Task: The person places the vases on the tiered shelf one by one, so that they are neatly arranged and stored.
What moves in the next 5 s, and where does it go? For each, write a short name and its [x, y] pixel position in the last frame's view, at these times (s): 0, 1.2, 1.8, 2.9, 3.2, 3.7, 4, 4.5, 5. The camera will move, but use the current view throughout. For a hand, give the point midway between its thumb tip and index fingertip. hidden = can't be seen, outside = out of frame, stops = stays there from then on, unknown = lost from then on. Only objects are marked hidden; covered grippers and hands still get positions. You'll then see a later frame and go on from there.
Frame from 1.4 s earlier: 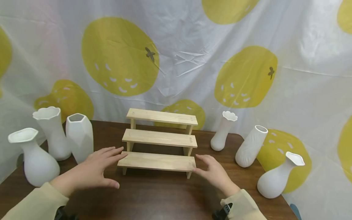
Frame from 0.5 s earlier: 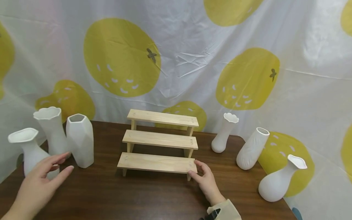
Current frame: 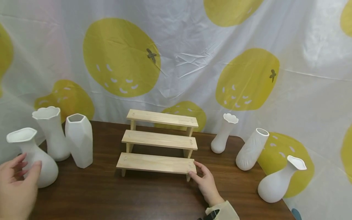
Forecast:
white bulbous vase with flared pentagonal rim: [36, 158] [36, 161] [36, 162] [73, 163] [88, 159] [108, 150] [117, 147] [129, 144] [137, 142]
left hand: [42, 154] [44, 158] [46, 159] [81, 161] [95, 158] [116, 149] [124, 145] [135, 142] [142, 140]

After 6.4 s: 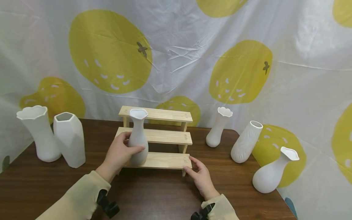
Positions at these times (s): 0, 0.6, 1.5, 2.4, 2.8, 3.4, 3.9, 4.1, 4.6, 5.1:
left hand: [144, 138] [146, 139] [139, 140] [115, 151] [120, 155] stops
right hand: [188, 158] [188, 158] [188, 158] [188, 158] [188, 158] [195, 155] [238, 151] [259, 157] [281, 172] [269, 167]

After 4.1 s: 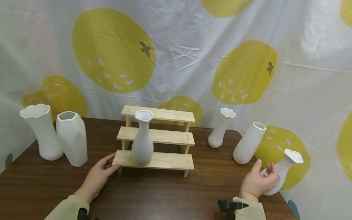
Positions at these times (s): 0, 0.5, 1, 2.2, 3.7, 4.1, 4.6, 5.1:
white bulbous vase with flared pentagonal rim: [279, 171] [279, 171] [277, 173] [270, 170] [212, 142] [194, 141] [180, 142] [173, 142]
right hand: [262, 158] [285, 175] [272, 169] [261, 165] [210, 143] [193, 143] [181, 144] [174, 144]

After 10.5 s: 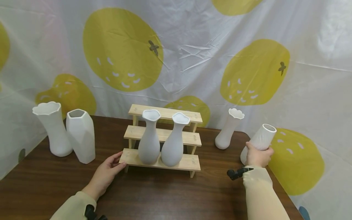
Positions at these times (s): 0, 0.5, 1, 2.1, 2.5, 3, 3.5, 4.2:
white tapered embossed vase: [259, 144] [256, 144] [253, 144] [235, 128] [224, 122] [212, 119] [201, 117] [191, 115]
right hand: [255, 142] [252, 142] [249, 141] [232, 126] [222, 121] [211, 118] [202, 116] [191, 115]

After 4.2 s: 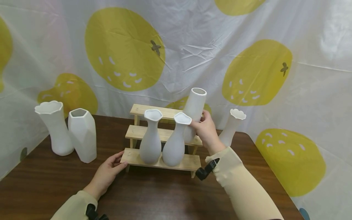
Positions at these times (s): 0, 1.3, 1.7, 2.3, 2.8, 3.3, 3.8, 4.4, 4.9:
right hand: [193, 115] [193, 117] [203, 125] [204, 148] [200, 156] [197, 159] stops

